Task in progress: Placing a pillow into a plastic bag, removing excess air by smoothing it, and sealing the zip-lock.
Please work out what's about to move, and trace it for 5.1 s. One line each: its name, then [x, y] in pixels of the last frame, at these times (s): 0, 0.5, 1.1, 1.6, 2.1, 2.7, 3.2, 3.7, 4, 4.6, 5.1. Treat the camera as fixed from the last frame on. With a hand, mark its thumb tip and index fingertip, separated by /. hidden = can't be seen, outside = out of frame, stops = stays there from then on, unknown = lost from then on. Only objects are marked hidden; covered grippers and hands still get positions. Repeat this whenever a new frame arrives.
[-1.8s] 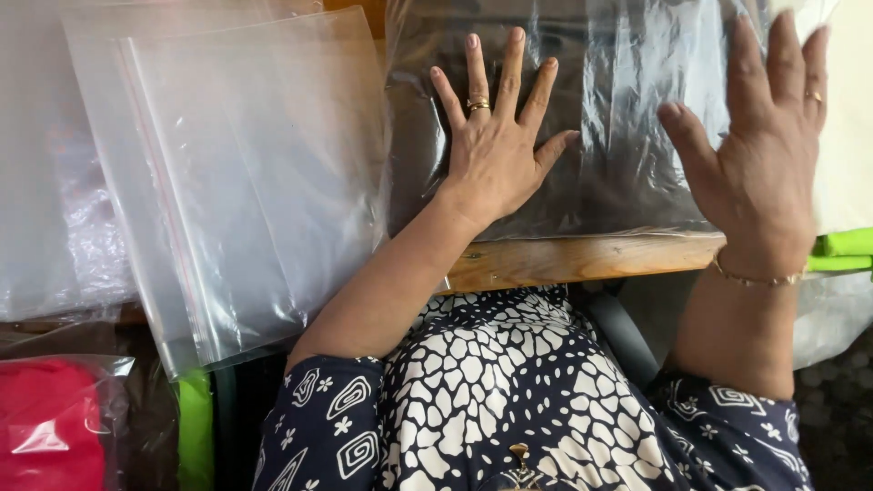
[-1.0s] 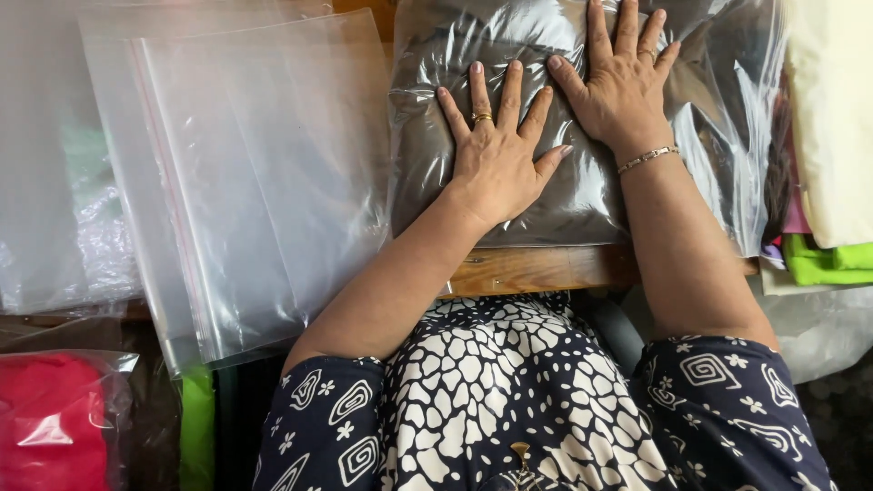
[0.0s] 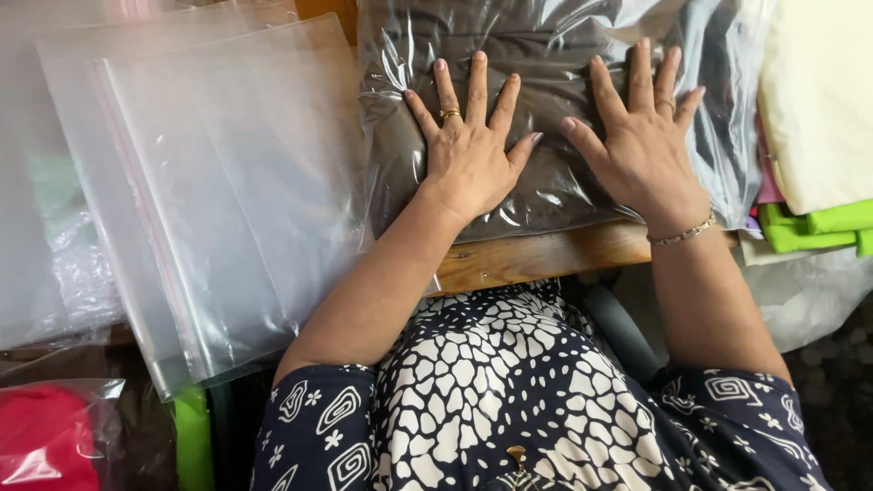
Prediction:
brown pillow in clear zip-lock bag: [552, 102] [541, 116] [529, 134] [518, 126] [515, 129] [543, 122] [509, 149] [504, 133] [509, 131] [520, 132] [499, 130]
left hand: [539, 133]/[515, 71] [557, 126]/[514, 55] [622, 123]/[600, 118] [708, 217]/[703, 200] [663, 175]/[645, 156] [454, 74]/[413, 28] [421, 128]/[391, 32] [531, 40]/outside [526, 66]/outside [527, 71]/outside [515, 55]/outside
right hand: [559, 121]/[589, 52] [575, 168]/[603, 88] [456, 301]/[432, 298] [415, 287]/[374, 240] [427, 280]/[426, 284] [630, 109]/[650, 77] [628, 120]/[680, 65] [657, 36]/[678, 71] [703, 7]/[719, 3] [529, 30]/outside [518, 41]/outside

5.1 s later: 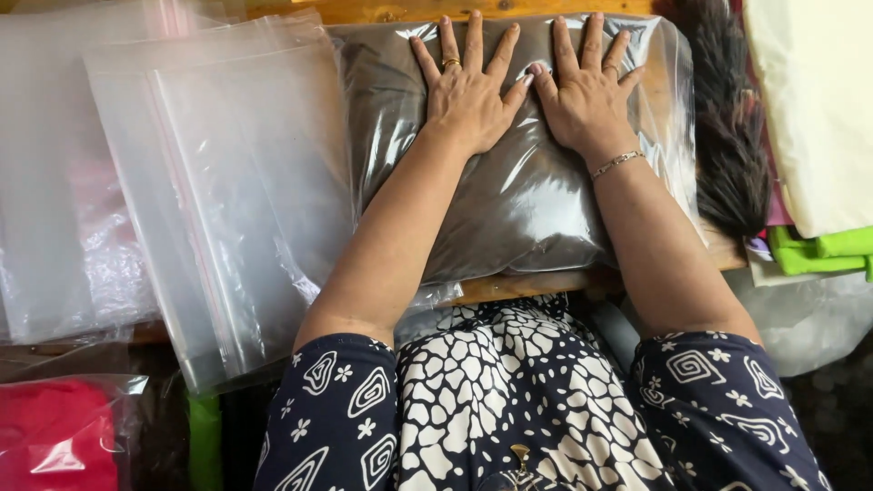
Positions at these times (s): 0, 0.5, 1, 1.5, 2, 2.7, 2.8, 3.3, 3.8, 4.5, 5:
left hand: [530, 77]/[513, 25] [529, 78]/[512, 28] [508, 55]/[488, 10] [474, 82]/[445, 27] [474, 89]/[446, 32] [483, 64]/[444, 8] [511, 65]/outside [511, 169]/[477, 101] [513, 172]/[478, 100] [532, 230]/[500, 153] [525, 227]/[493, 157]
right hand: [534, 65]/[560, 18] [529, 71]/[558, 21] [527, 71]/[558, 23] [530, 69]/[561, 21] [513, 124]/[541, 57] [496, 182]/[519, 107] [496, 180]/[519, 107] [503, 185]/[524, 110] [553, 219]/[580, 152] [552, 219]/[580, 156] [529, 216]/[569, 137]

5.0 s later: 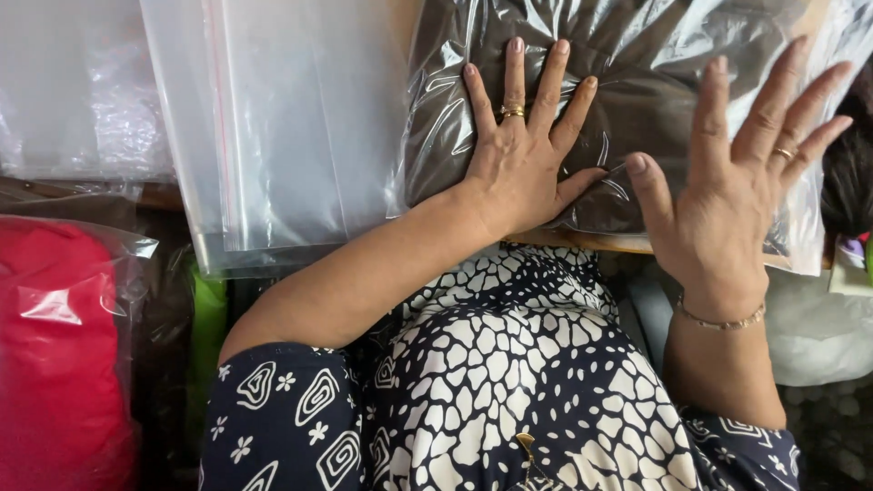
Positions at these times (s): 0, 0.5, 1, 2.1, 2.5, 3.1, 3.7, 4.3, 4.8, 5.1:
brown pillow in clear zip-lock bag: [607, 102] [607, 102] [607, 102] [607, 102] [607, 102] [607, 102] [607, 102] [607, 102] [602, 81] [602, 58]
left hand: [605, 172]/[594, 78] [605, 176]/[592, 78] [602, 175]/[590, 78] outside outside outside outside outside outside unknown
right hand: [628, 156]/[713, 65] [608, 138]/[658, 66] [640, 100]/outside [617, 10]/outside [615, 1]/outside outside outside [684, 50]/outside [740, 105]/[773, 122] [772, 107]/[816, 87]

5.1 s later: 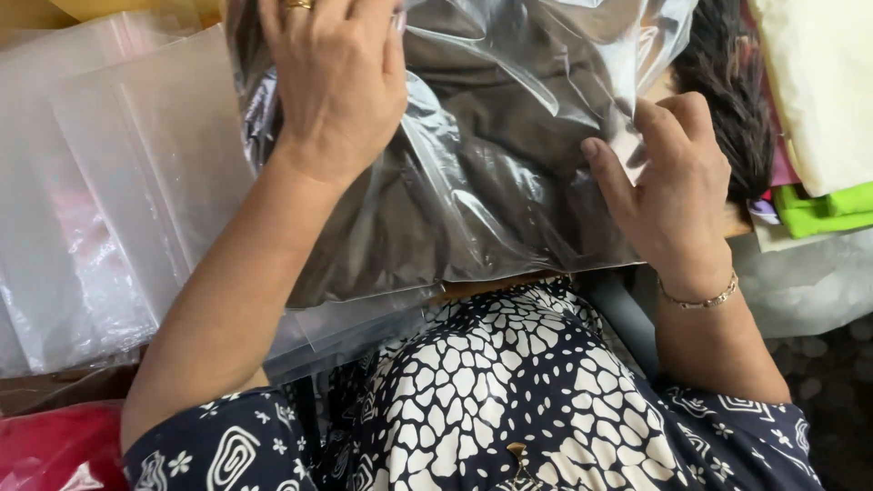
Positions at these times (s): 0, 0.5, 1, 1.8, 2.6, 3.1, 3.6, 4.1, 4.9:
brown pillow in clear zip-lock bag: [457, 136] [435, 157] [436, 155] [436, 148] [433, 143] [441, 149] [443, 147] [439, 148] [435, 149]
right hand: [593, 139]/[622, 113] [597, 130]/[588, 160] [600, 110]/[603, 116] [632, 24]/[584, 50] outside/[517, 46] outside/[560, 16] outside/[547, 4] [606, 59]/[600, 79] [604, 51]/[607, 66]

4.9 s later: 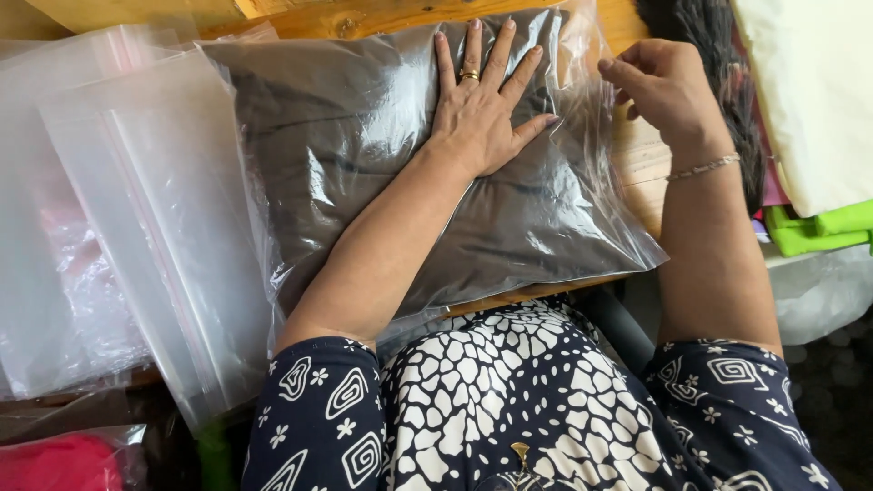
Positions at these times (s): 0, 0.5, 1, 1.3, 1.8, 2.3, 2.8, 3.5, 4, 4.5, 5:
brown pillow in clear zip-lock bag: [436, 164] [424, 166] [419, 166] [418, 164] [417, 164] [426, 166] [431, 168] [429, 169] [437, 173] [427, 180] [423, 181]
left hand: [554, 117]/[538, 44] [555, 115]/[540, 43] [555, 112]/[539, 42] [556, 112]/[538, 43] [558, 114]/[539, 43] [559, 125]/[541, 50] [556, 124]/[538, 57] [558, 121]/[543, 49] [567, 66]/[529, 1] outside [575, 13]/[564, 19]
right hand: [602, 69]/[605, 84] [615, 199]/[619, 200] [606, 241]/[604, 232] [593, 236]/[593, 230] [590, 234]/[582, 255] [616, 114]/[609, 119] [576, 50]/[592, 57] [581, 22]/[587, 26] [587, 27]/[598, 27] [587, 29]/[597, 29] [578, 34]/[592, 28]

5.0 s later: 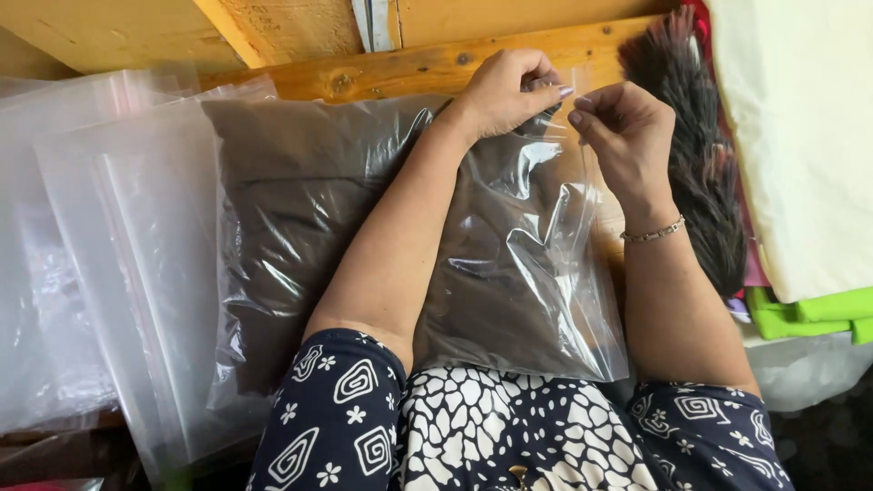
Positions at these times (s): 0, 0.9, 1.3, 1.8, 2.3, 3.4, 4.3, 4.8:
left hand: [566, 91]/[555, 95] [577, 80]/[565, 93] [580, 80]/[558, 94] [583, 97]/[571, 101] [582, 91]/[575, 101] [561, 124]/[565, 116] [578, 104]/[572, 100] [573, 83]/[553, 93]

